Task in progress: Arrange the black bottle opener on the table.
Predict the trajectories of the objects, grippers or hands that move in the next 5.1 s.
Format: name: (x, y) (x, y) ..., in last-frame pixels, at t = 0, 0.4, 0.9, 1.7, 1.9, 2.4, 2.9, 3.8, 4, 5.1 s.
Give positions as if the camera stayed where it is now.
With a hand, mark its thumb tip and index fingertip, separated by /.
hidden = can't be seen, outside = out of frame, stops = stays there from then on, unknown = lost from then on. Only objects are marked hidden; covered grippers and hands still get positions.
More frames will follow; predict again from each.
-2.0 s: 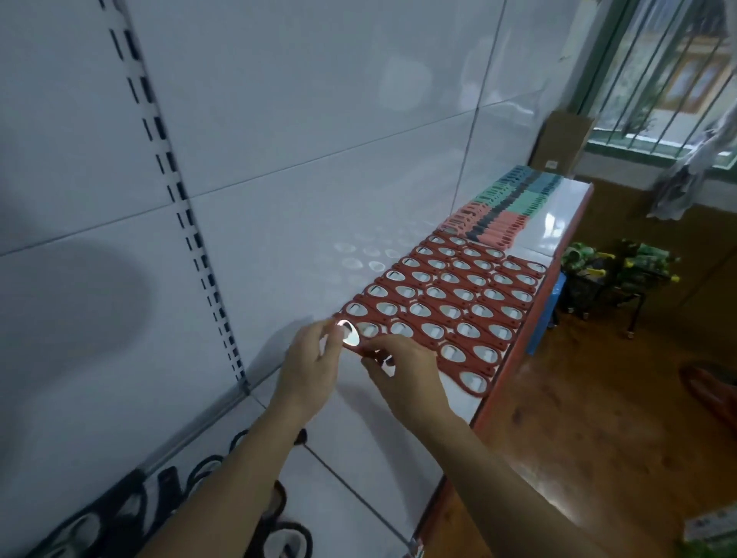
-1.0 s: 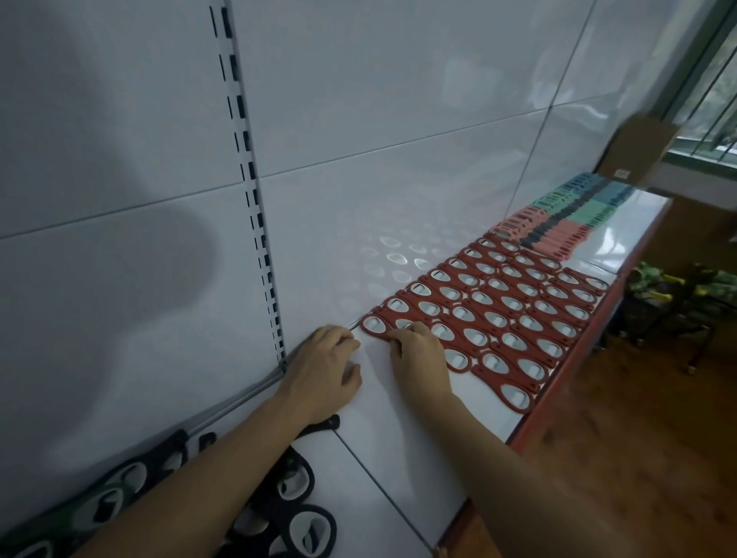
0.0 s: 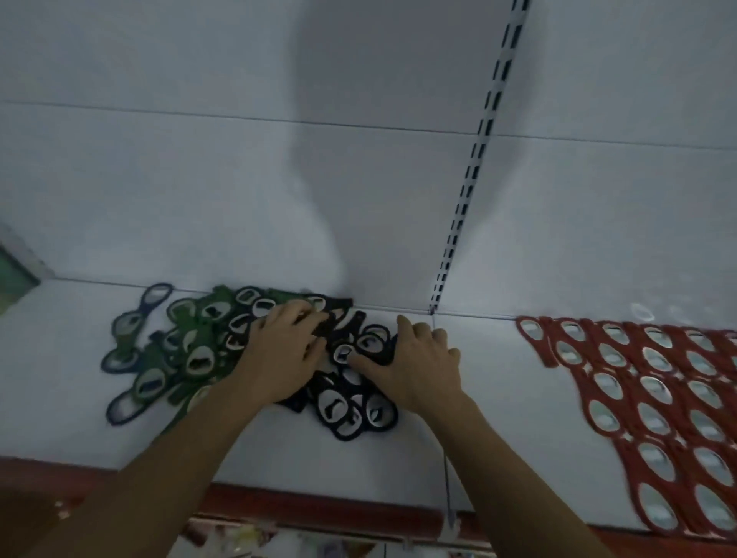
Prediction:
bunch of black bottle openers: (351, 380) (339, 357) (318, 332) (290, 311) (292, 301) (289, 292) (301, 297) (273, 306) (277, 304) (305, 330)
left hand: (322, 339)/(325, 319) (316, 340)/(323, 326) (304, 308)/(314, 292) (290, 268)/(291, 261) (292, 253)/(303, 259) (317, 279)/(313, 255) (341, 289)/(333, 263) (307, 284)/(306, 272) (310, 285)/(309, 272) (345, 326)/(365, 302)
right hand: (349, 356)/(399, 321) (341, 370)/(368, 342) (359, 316)/(360, 302) (347, 319)/(351, 301) (370, 287)/(369, 279) (346, 299)/(347, 304) (349, 306)/(349, 319) (354, 359)/(370, 346) (347, 369)/(372, 322) (345, 293)/(336, 294)

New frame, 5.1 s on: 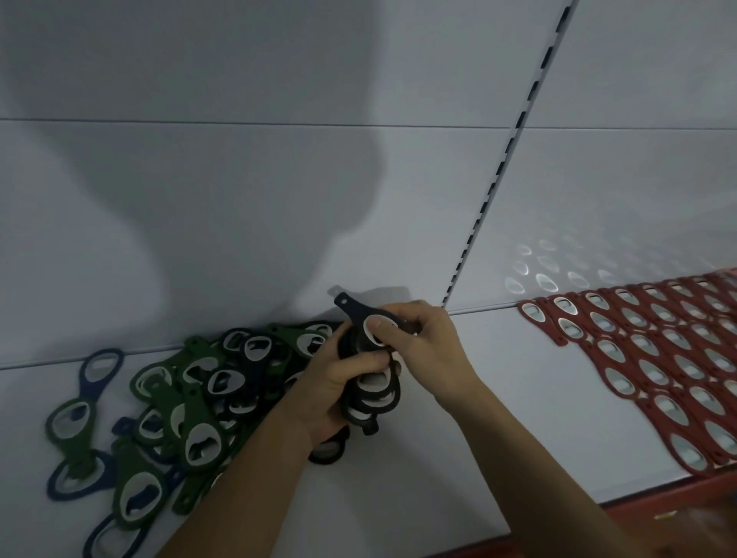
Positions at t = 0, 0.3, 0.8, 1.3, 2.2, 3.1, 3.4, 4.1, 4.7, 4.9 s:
bunch of black bottle openers: (366, 380) (367, 364) (471, 345) (521, 339) (537, 351) (574, 366) (576, 394) (576, 404) (553, 353) (534, 344)
black bottle opener: (368, 322) (410, 330) (572, 395) (571, 402) (582, 360) (591, 362) stops
black bottle opener: hidden hidden hidden hidden hidden (674, 416) (613, 425) (629, 429) (643, 443) (643, 443)
left hand: (389, 357)/(394, 323) (382, 329)/(378, 309) (496, 320)/(501, 302) (546, 315)/(549, 300) (549, 325)/(556, 322) (578, 378)/(599, 360) (571, 399)/(598, 372) (564, 401)/(606, 376) (590, 327)/(590, 316) (568, 310)/(557, 308)
right hand: (374, 319)/(364, 322) (415, 332)/(407, 332) (579, 368)/(570, 352) (586, 419)/(574, 401) (591, 372)/(584, 359) (682, 402)/(690, 372) (630, 418)/(634, 393) (663, 438)/(651, 423) (579, 367)/(597, 365) (556, 343)/(571, 343)

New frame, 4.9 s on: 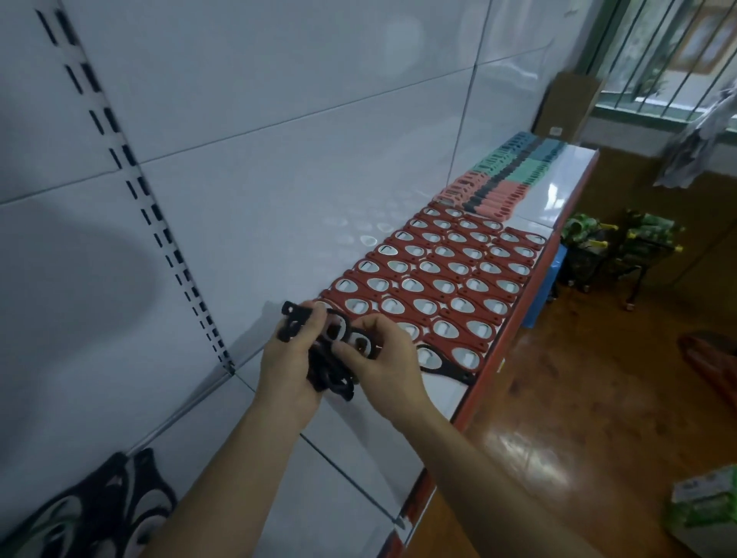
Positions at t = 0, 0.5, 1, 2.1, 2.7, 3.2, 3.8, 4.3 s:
bunch of black bottle openers: (320, 354) (289, 373) (276, 376) (279, 387) (315, 365) stops
black bottle opener: (355, 342) (351, 345) (331, 345) (326, 332) stops
black bottle opener: hidden (289, 334) (289, 337) (318, 355) (362, 366) (370, 367) stops
left hand: (327, 310)/(325, 306) (300, 343)/(299, 328) (294, 343)/(290, 340) (317, 368)/(315, 363) (303, 369)/(336, 326) (304, 368)/(333, 326) (303, 371)/(331, 330) (303, 371)/(330, 332)
right hand: (336, 343)/(347, 335) (350, 343)/(352, 340) (340, 370)/(334, 356) (336, 327)/(328, 302) (373, 370)/(369, 357) (370, 375)/(366, 361) (397, 360)/(377, 350) (375, 374)/(368, 374)

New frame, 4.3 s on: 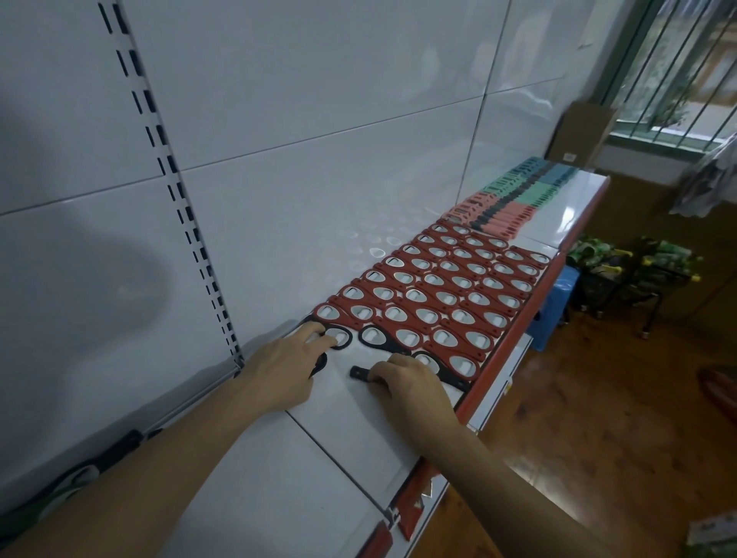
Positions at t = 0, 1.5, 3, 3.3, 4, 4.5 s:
bunch of black bottle openers: (319, 362) (345, 346) (364, 385) stops
black bottle opener: (371, 375) (383, 362) stops
black bottle opener: hidden (420, 336) (424, 404) (426, 401) (422, 396) (425, 391)
left hand: (308, 369)/(335, 334) (365, 344)/(372, 337) (357, 389)/(385, 353) stops
right hand: (374, 374)/(368, 375) (423, 319)/(419, 313) (421, 410)/(425, 397) (419, 403)/(419, 390) (424, 399)/(437, 409) (425, 394)/(438, 407)

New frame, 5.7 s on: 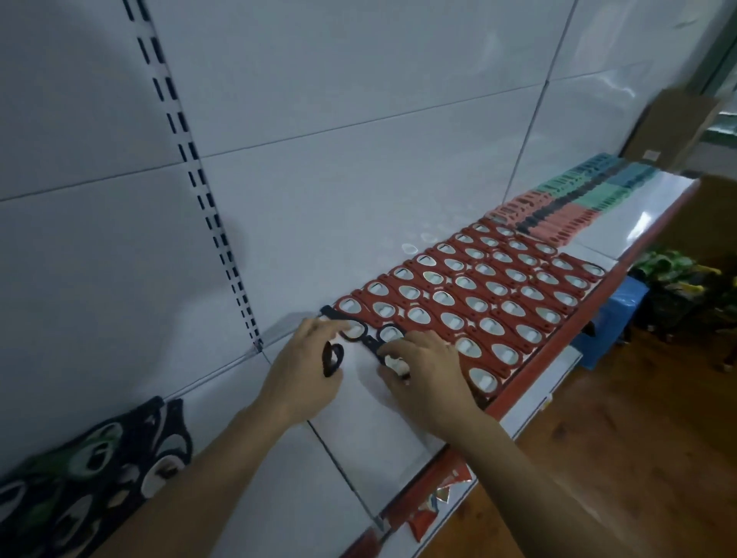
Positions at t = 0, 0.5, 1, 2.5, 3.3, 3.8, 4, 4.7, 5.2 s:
bunch of black bottle openers: (332, 359) (321, 395) (294, 365) (308, 399) (325, 369) (324, 368) (307, 342) (351, 366) (339, 392)
black bottle opener: hidden (296, 338) (322, 339) (318, 326) stops
black bottle opener: hidden hidden hidden (337, 352) (359, 373) (359, 362) (351, 362) (356, 366) (359, 368)
black bottle opener: hidden hidden hidden hidden hidden hidden hidden (367, 377) (406, 405)
left hand: (335, 363)/(350, 327) (310, 352)/(319, 342) (285, 336)/(283, 324) (331, 351)/(337, 365) (322, 364)/(334, 334) (322, 367)/(335, 335) (311, 336)/(325, 323) (354, 336)/(363, 319) (351, 340)/(361, 339)
right hand: (374, 362)/(374, 349) (329, 353)/(332, 351) (336, 343)/(346, 331) (325, 367)/(352, 330) (371, 393)/(366, 378) (372, 387)/(367, 373) (357, 370)/(358, 359) (380, 390)/(380, 386) (430, 431)/(428, 417)

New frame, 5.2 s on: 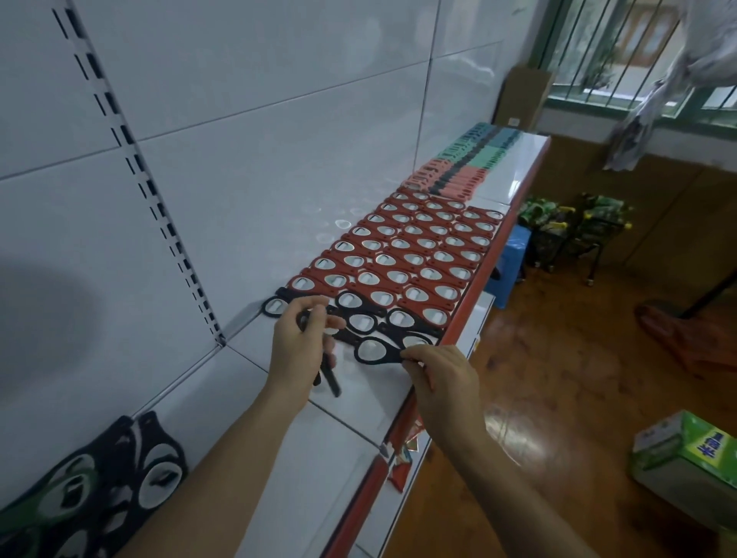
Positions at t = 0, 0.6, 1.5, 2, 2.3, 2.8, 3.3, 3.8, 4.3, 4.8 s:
bunch of black bottle openers: (320, 354) (338, 364) (304, 334) hidden hidden hidden hidden hidden hidden hidden
black bottle opener: hidden hidden (327, 342) (290, 330) (287, 349) (268, 332) (267, 324) (276, 328) stops
black bottle opener: hidden hidden hidden (230, 374) (222, 369) (217, 366) (221, 365) (275, 347) (339, 346) (328, 362)
left hand: (320, 306)/(329, 303) (339, 359)/(344, 325) (307, 297)/(318, 286) (206, 326)/(228, 324) (220, 341)/(234, 332) (209, 351)/(231, 323) (208, 352)/(232, 325) (264, 343)/(260, 325) (277, 347)/(280, 318) (277, 353)/(287, 331)
right hand: (406, 365)/(401, 355) (399, 355)/(392, 348) (327, 351)/(332, 332) (280, 315)/(292, 318) (255, 331)/(263, 316) (275, 341)/(275, 342) (283, 332)/(274, 328) (281, 379)/(288, 353) (345, 323)/(342, 305) (320, 328)/(317, 319)

